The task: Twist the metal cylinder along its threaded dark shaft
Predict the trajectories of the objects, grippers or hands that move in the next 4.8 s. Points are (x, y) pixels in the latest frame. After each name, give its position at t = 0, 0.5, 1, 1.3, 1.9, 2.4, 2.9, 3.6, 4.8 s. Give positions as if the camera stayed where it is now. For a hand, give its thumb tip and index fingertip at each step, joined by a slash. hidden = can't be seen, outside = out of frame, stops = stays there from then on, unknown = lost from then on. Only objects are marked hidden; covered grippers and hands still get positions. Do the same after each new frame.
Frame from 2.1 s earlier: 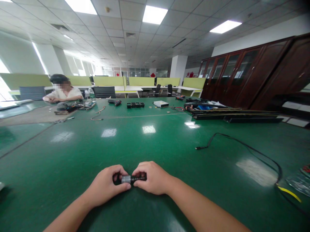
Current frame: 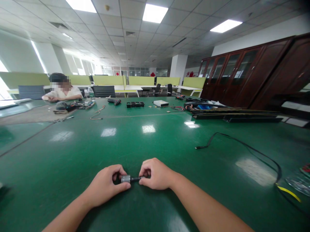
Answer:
right hand: (141, 184)/(141, 180) (147, 180)/(147, 178) (148, 180)/(147, 178) (141, 186)/(133, 177) (138, 186)/(134, 180) (137, 183)/(132, 180) (135, 186)/(132, 180) (138, 185)/(137, 181) (147, 180)/(145, 178)

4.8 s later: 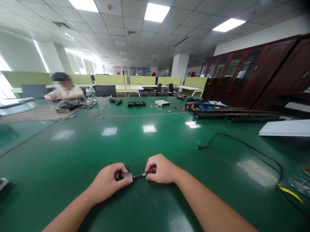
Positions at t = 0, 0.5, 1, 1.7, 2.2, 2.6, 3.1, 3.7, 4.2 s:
left hand: (132, 179)/(127, 180) (132, 179)/(127, 179) (132, 179)/(127, 179) (130, 185)/(127, 177) stops
right hand: (148, 178)/(146, 176) (147, 179)/(145, 176) (144, 177)/(140, 174) (138, 182)/(136, 179) (138, 183)/(135, 178) (137, 181)/(134, 178) (140, 181)/(137, 179) (144, 181)/(143, 179) (149, 177)/(147, 176)

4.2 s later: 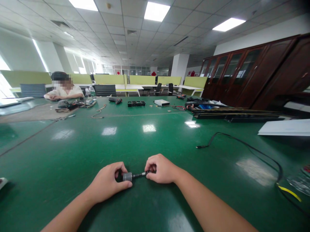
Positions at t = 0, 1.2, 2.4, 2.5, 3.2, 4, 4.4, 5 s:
right hand: (149, 176)/(147, 175) (142, 180)/(134, 172) (139, 185)/(137, 180) (140, 184)/(137, 179) (143, 182)/(140, 179) (145, 180)/(143, 178) (148, 176)/(145, 174) (147, 177)/(143, 175)

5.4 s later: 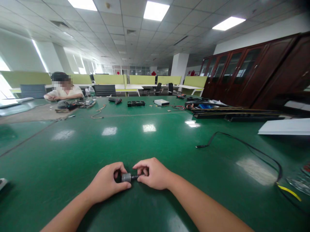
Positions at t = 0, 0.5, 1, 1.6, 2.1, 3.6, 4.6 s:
right hand: (139, 181)/(132, 171) (137, 182)/(133, 177) (136, 182)/(132, 177) (135, 182)/(132, 179) (137, 182)/(134, 179) (144, 180)/(143, 178) (145, 177)/(143, 176)

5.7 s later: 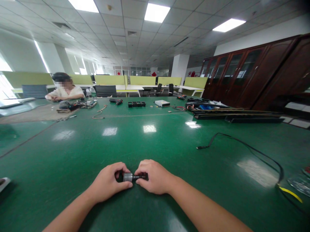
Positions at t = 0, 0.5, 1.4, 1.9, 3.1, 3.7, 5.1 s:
right hand: (138, 183)/(135, 179) (136, 183)/(133, 179) (140, 184)/(138, 180) (142, 183)/(140, 179) (145, 181)/(144, 178) (149, 174)/(148, 173) unknown

